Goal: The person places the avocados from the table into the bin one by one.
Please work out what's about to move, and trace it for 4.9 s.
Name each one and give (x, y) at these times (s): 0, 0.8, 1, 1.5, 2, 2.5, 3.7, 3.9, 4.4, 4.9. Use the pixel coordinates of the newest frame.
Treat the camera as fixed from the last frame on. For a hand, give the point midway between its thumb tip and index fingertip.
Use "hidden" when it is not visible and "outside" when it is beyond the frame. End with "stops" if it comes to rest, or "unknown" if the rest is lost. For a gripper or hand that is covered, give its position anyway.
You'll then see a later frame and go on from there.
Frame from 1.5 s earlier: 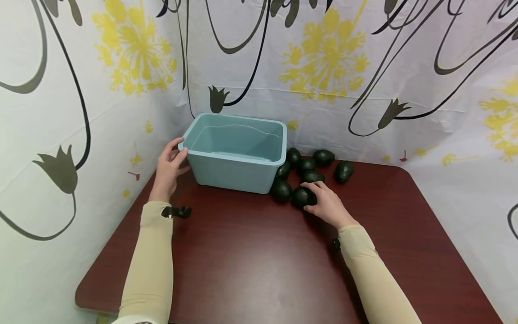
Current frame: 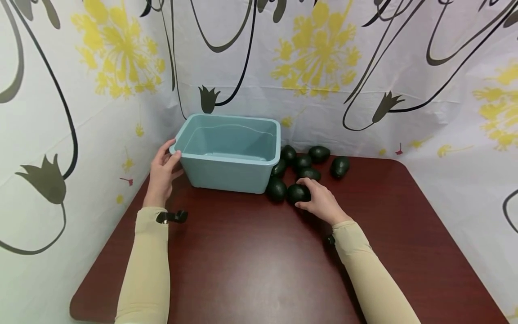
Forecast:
dark green avocado: (299, 193) (299, 195) (300, 194) (305, 187) (306, 183) (305, 174) (302, 162) (300, 160) (295, 155) (286, 150)
right hand: (300, 193) (301, 195) (301, 194) (305, 187) (307, 183) (306, 174) (303, 160) (301, 159) (297, 155) (288, 148)

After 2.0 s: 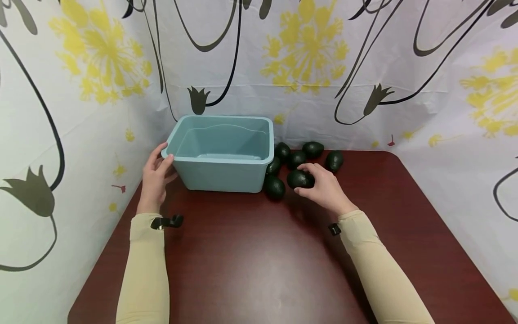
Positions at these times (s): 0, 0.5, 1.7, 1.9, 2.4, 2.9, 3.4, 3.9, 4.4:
dark green avocado: (300, 180) (299, 171) (295, 159) (292, 157) (287, 153) (278, 148) (276, 145) (267, 143) (260, 141)
right hand: (301, 180) (299, 171) (296, 158) (294, 156) (289, 152) (280, 146) (278, 143) (267, 142) (261, 140)

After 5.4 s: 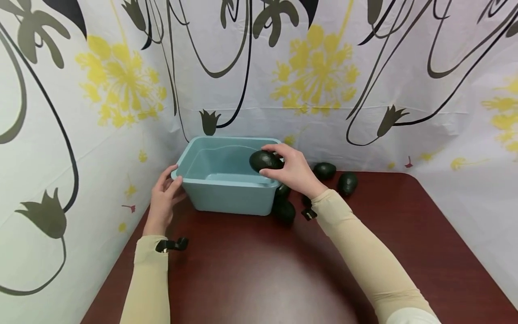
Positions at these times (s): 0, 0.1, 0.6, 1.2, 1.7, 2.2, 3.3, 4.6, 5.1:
dark green avocado: (265, 162) (264, 160) (253, 159) hidden hidden hidden hidden hidden hidden
right hand: (265, 160) (264, 159) (253, 159) (252, 159) (270, 150) (289, 160) (286, 199) (286, 206) (289, 207)

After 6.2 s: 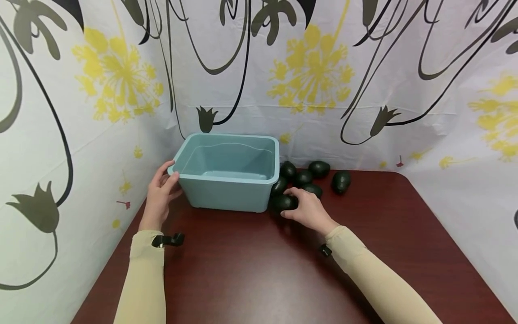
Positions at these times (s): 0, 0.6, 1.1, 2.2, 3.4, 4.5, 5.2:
dark green avocado: (284, 203) (291, 193) (295, 188) (298, 184) (295, 184) (289, 170) (283, 162)
right hand: (288, 203) (293, 193) (298, 188) (304, 184) (299, 183) (296, 170) (289, 161)

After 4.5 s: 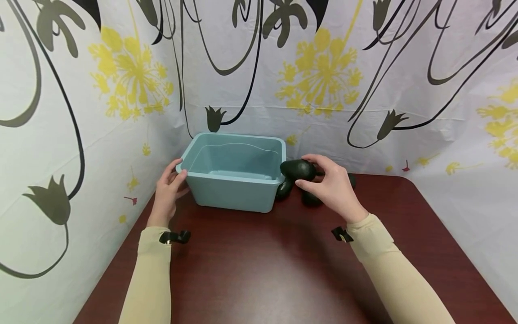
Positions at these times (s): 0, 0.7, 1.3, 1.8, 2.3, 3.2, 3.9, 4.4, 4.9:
dark green avocado: (298, 170) (291, 162) (282, 155) (276, 152) (272, 152) (263, 158) (260, 163) (255, 178) hidden
right hand: (304, 171) (297, 161) (288, 156) (281, 152) (275, 151) (266, 158) (262, 162) stops

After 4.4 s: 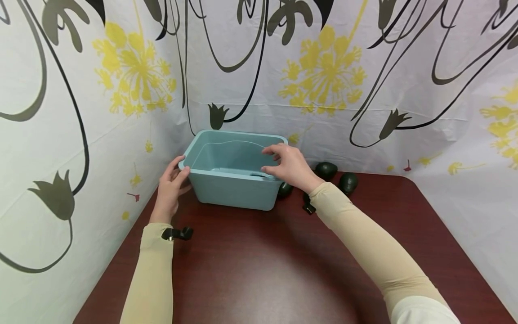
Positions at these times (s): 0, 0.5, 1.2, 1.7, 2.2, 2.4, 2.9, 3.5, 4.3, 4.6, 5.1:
right hand: (266, 162) (267, 161) (274, 163) (284, 162) (294, 165) (297, 167) (307, 170) (316, 177) (324, 188) (322, 189) (316, 190)

